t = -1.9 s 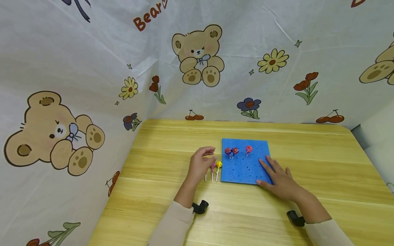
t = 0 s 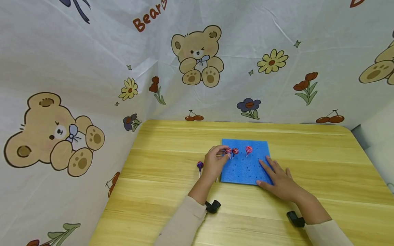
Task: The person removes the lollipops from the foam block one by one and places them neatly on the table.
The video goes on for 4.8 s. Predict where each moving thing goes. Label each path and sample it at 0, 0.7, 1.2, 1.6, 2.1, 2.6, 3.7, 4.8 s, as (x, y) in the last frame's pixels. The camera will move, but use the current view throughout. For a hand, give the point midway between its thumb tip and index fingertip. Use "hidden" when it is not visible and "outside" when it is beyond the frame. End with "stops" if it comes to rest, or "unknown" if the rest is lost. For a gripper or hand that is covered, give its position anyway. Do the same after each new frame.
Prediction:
purple lollipop: (228, 151) (226, 150) (219, 152) (211, 153) (201, 154) (195, 158) (194, 165) (194, 166)
left hand: (233, 151) (231, 149) (223, 151) (216, 152) (205, 154) (198, 157) (198, 164) (196, 160)

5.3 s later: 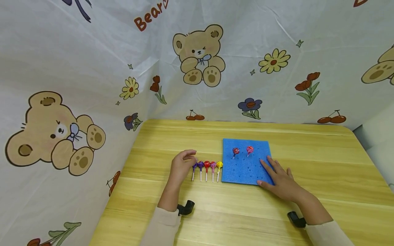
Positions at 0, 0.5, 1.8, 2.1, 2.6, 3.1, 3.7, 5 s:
purple lollipop: (236, 151) (236, 151) (236, 151) (236, 151) (236, 151) (236, 152) (237, 149) (222, 151)
left hand: (199, 156) (205, 155) (232, 153) (236, 152) (239, 151) (240, 151) (241, 149) (226, 151)

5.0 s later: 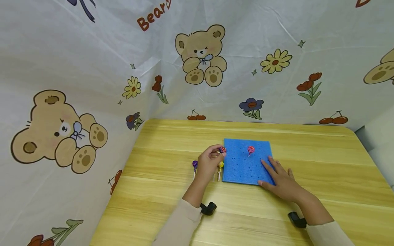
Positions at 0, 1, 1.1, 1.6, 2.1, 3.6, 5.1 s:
purple lollipop: (223, 150) (197, 155) (195, 155) (189, 158) (188, 162) stops
left hand: (227, 150) (201, 153) (199, 154) (192, 158) (191, 162) (192, 160) (206, 151)

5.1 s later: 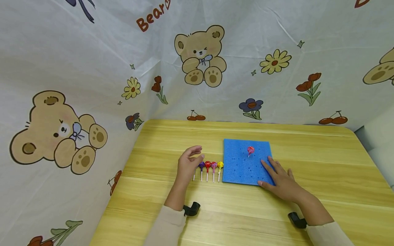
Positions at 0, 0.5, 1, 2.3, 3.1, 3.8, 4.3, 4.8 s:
pink lollipop: (251, 150) (251, 150) (251, 150) (251, 150) (252, 150) (253, 148) (245, 148) (235, 147)
left hand: (206, 152) (217, 151) (233, 151) (256, 150) (257, 149) (258, 147) (251, 146) (241, 146)

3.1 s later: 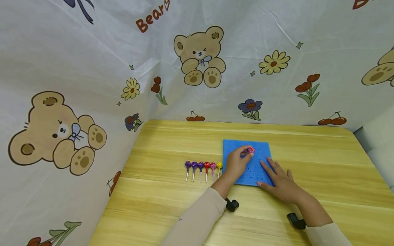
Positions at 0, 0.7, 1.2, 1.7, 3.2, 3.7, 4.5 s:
pink lollipop: (251, 150) (252, 148) (244, 148) (234, 148) (185, 154) (179, 163) hidden
left hand: (256, 150) (257, 147) (250, 147) (240, 146) (189, 153) (184, 162) unknown

